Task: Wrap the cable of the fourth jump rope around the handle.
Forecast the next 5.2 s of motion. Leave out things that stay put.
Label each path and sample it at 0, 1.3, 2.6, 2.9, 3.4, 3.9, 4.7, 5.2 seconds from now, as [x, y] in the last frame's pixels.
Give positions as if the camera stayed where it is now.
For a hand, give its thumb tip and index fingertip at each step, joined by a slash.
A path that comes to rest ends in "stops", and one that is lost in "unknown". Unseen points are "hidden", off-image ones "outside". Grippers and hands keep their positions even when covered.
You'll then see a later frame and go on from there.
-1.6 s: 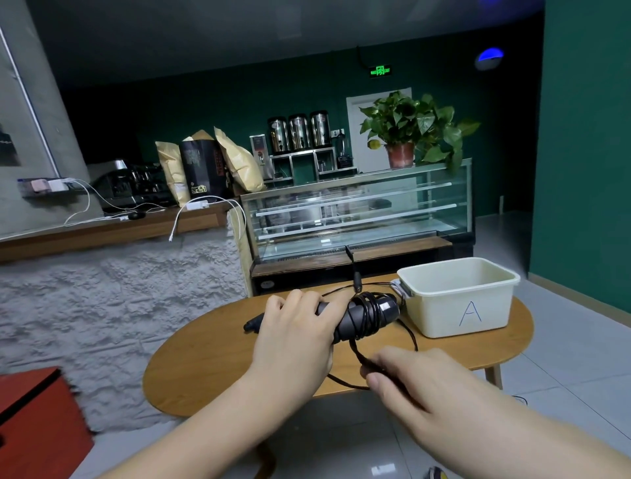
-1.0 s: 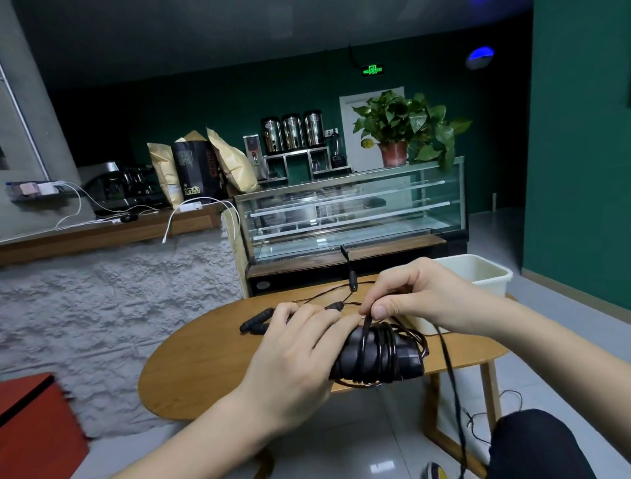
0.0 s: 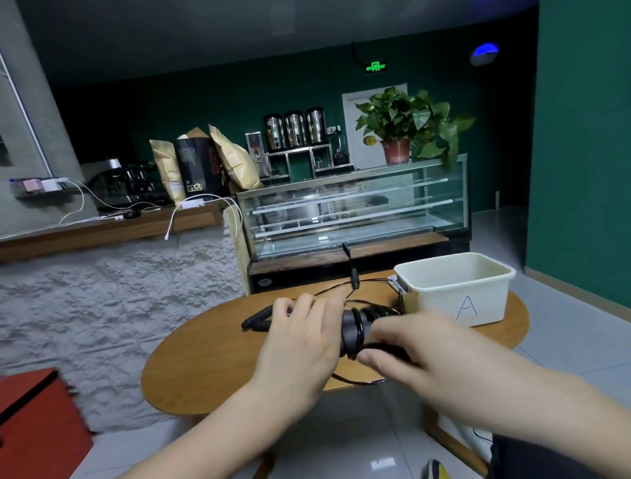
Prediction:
black jump rope with foam handles: [353, 332] [370, 452] [395, 328] [412, 358] [446, 395] [386, 331] [389, 376] [399, 346]
left hand: [322, 338]/[333, 302] [362, 468]/[365, 428] [383, 347]/[354, 312] [406, 375]/[382, 333] [398, 383]/[394, 343] [358, 343]/[342, 318] [361, 352]/[358, 326] [354, 341]/[376, 324]
right hand: [355, 348]/[371, 359] [376, 470]/[386, 444] [402, 409]/[428, 417] [406, 402]/[427, 368] [404, 336]/[402, 328] [379, 422]/[373, 410] [351, 361]/[371, 347] [364, 340]/[342, 320]

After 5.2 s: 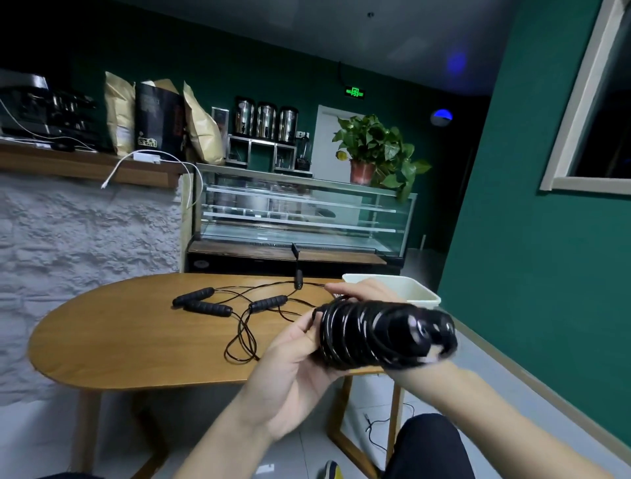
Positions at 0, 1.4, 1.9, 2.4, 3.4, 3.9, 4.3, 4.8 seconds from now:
black jump rope with foam handles: [373, 334] [325, 300] [331, 305] [325, 302] [323, 304] [330, 308] [322, 305] [320, 305]
left hand: [336, 322]/[354, 312] [319, 302]/[339, 307] [332, 307]/[339, 305] [320, 298]/[338, 305] [327, 302]/[328, 315] [348, 327]/[335, 328] [333, 317]/[326, 326] [337, 318]/[328, 326]
right hand: [341, 324]/[321, 303] [365, 323]/[349, 310] [361, 301]/[356, 291] [382, 279]/[383, 282] [338, 305]/[332, 291] [345, 310]/[340, 303] [339, 308]/[339, 302] [335, 299]/[342, 298]

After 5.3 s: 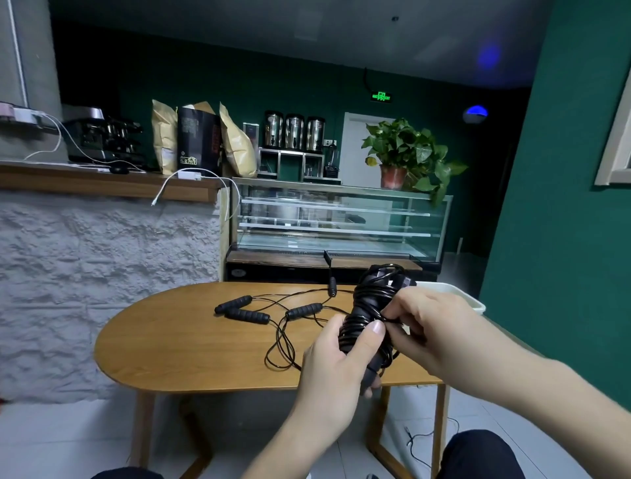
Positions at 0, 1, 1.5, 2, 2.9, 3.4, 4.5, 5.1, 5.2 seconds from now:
black jump rope with foam handles: [368, 316] [356, 313] [352, 309] [349, 305] [352, 303] [357, 304] [349, 310] [356, 306] [355, 304]
left hand: [379, 326]/[373, 335] [375, 322]/[366, 326] [359, 315]/[359, 318] [362, 306]/[354, 319] [345, 309]/[355, 321] [365, 315]/[368, 318] [343, 309]/[351, 322] [359, 314]/[362, 324] [358, 312]/[361, 321]
right hand: [387, 329]/[393, 326] [373, 302]/[373, 316] [375, 300]/[376, 315] [373, 305]/[362, 304] [360, 317]/[360, 299] [369, 305]/[372, 304] [346, 312]/[353, 311] [371, 315]/[372, 306] [372, 310]/[374, 304]

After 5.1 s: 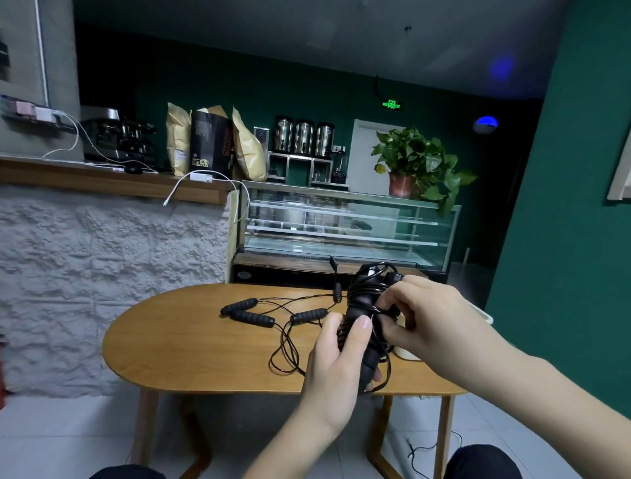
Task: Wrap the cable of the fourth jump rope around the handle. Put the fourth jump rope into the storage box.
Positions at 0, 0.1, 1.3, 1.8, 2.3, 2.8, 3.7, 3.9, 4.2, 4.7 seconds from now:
black jump rope with foam handles: [366, 313] [366, 311] [362, 313] [358, 311] [369, 317] [371, 308] [448, 305] [447, 314] stops
left hand: [369, 322]/[371, 332] [368, 319]/[370, 329] [378, 327]/[368, 327] [368, 321]/[361, 327] [363, 310]/[376, 326] [367, 302]/[369, 307] [455, 312]/[447, 316] [455, 323]/[450, 327] [455, 326]/[451, 329] [372, 299]/[376, 294]
right hand: [381, 322]/[382, 314] [382, 318]/[384, 312] [384, 320]/[379, 319] [373, 311]/[379, 312] [394, 294]/[400, 298] [389, 303]/[389, 295] [442, 314]/[454, 314] [444, 325]/[460, 314] [454, 325]/[461, 318] [409, 288]/[407, 289]

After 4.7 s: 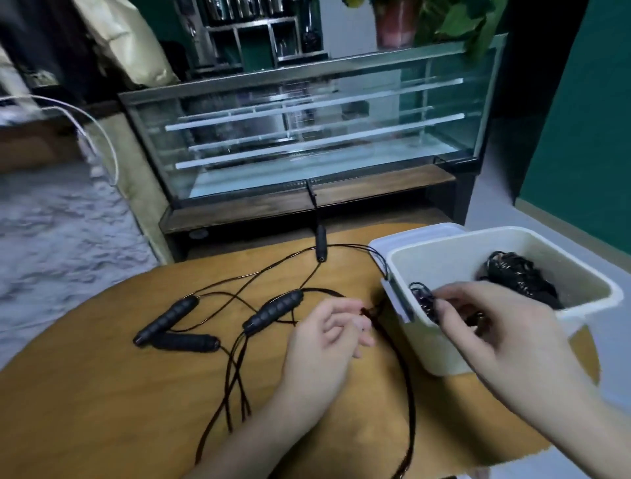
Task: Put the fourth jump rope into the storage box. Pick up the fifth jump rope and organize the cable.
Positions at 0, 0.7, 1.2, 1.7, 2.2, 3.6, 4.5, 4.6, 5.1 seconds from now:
black jump rope with foam handles: [261, 322] [251, 338] [254, 336] [210, 336] [184, 322] [148, 398] [193, 405] [211, 413] [235, 466]
left hand: [355, 323]/[363, 310] [167, 355]/[184, 321] [172, 356]/[185, 329] [74, 353]/[39, 319] outside/[24, 321] outside/[117, 391] outside/[188, 404] outside/[189, 422] outside
right hand: [438, 305]/[431, 304] [267, 328]/[248, 296] [288, 317]/[265, 299] [263, 337]/[213, 311] [133, 409]/[63, 359] [313, 355]/[324, 396] [294, 434]/[278, 401] [295, 422]/[269, 406] outside

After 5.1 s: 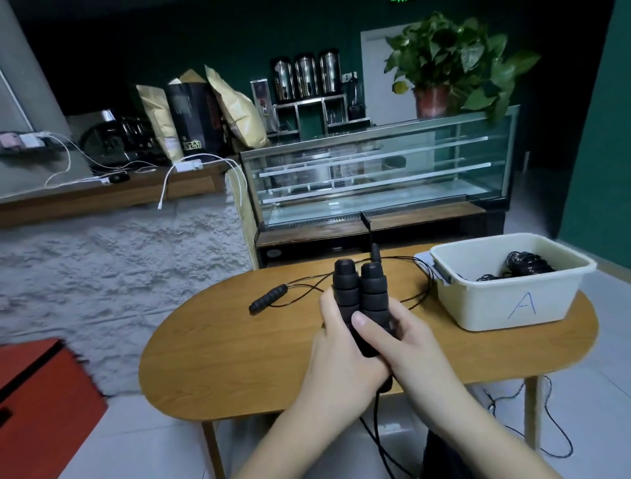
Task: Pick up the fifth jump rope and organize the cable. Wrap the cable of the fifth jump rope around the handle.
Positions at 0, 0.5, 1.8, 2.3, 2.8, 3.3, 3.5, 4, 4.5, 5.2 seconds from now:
black jump rope with foam handles: [363, 308] [385, 363] [359, 374] [354, 450] [402, 463] outside outside outside [370, 445] [381, 390]
left hand: [386, 339]/[357, 290] [418, 425]/[377, 349] [326, 397]/[337, 377] outside outside outside outside outside outside [338, 368]/[345, 340]
right hand: [355, 320]/[349, 306] [374, 379]/[367, 359] [427, 406]/[412, 341] [420, 313]/[406, 319] [415, 363]/[396, 310] [439, 332]/[440, 251] [421, 349]/[396, 293] [420, 336]/[383, 301] [384, 422]/[392, 429] [415, 419]/[405, 387]

